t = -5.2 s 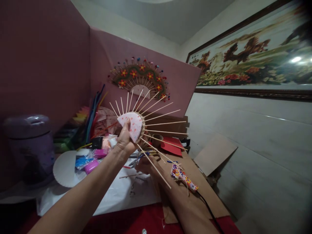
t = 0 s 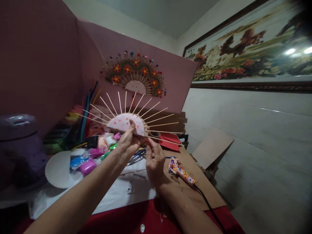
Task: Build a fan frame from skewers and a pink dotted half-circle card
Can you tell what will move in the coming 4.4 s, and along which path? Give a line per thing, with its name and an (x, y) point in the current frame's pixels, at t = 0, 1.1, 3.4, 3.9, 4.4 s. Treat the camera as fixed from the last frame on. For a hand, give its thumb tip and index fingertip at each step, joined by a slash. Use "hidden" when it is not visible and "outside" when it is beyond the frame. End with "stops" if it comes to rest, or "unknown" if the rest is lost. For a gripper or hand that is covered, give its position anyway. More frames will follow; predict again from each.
pink dotted half-circle fan frame with skewers: (127, 122) (131, 119) (141, 116) (137, 116) (133, 116)
jute twine strand: (147, 138) (150, 139) (128, 117) (123, 116) (120, 134)
left hand: (134, 120)/(137, 121) (139, 122)/(141, 121) (148, 134)/(145, 139) unknown
right hand: (149, 148)/(148, 138) (148, 146)/(154, 133) (130, 125)/(128, 113) (128, 126)/(122, 115) (120, 155)/(121, 151)

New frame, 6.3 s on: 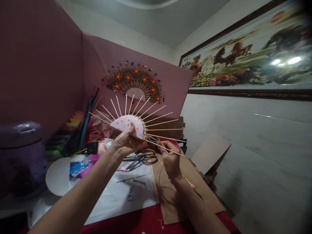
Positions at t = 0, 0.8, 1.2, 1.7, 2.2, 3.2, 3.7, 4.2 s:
pink dotted half-circle fan frame with skewers: (129, 124) (124, 123) (134, 125) (146, 131) (135, 127) (144, 129) (148, 130) (145, 129)
jute twine strand: (155, 141) (165, 143) (167, 140) (162, 138) (165, 137) hidden hidden (158, 142)
left hand: (135, 124)/(140, 127) (130, 124)/(133, 125) (138, 125)/(144, 129) (149, 132)/(158, 138) (141, 128)/(148, 132) (144, 130)/(152, 134) (150, 132)/(160, 134) (147, 132)/(153, 133)
right hand: (160, 143)/(157, 145) (180, 150)/(179, 150) (177, 140)/(177, 142) (160, 134)/(159, 136) (172, 135)/(171, 136) unknown

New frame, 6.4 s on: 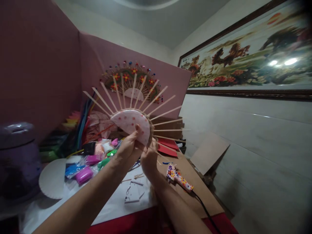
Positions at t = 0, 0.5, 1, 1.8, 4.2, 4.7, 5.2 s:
pink dotted half-circle fan frame with skewers: (134, 124) (136, 130) (148, 139) hidden hidden (159, 149) (164, 145)
jute twine strand: (150, 142) (144, 145) (138, 148) (141, 138) (135, 132) (151, 151) (156, 154)
left hand: (140, 125)/(143, 121) (150, 140)/(147, 136) (153, 149)/(148, 135) (141, 141)/(138, 143) (126, 127)/(123, 129) (152, 163)/(147, 165) (155, 166)/(150, 168)
right hand: (141, 146)/(138, 141) (148, 140)/(142, 138) (158, 135)/(151, 135) unknown

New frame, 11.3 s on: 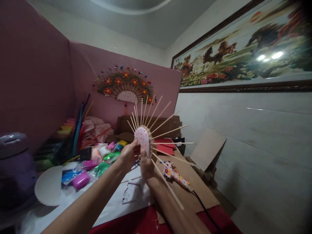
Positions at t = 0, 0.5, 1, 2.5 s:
pink dotted half-circle fan frame with skewers: (143, 139) (131, 138) (140, 152) (134, 164)
jute twine strand: (141, 144) (143, 138) (155, 140) (154, 144)
left hand: (141, 139)/(142, 144) (129, 138)/(134, 136) (141, 147)/(145, 142) (143, 153)/(142, 148)
right hand: (146, 145)/(147, 140) (143, 144)/(146, 137) (152, 139)/(152, 142) (158, 140)/(158, 143)

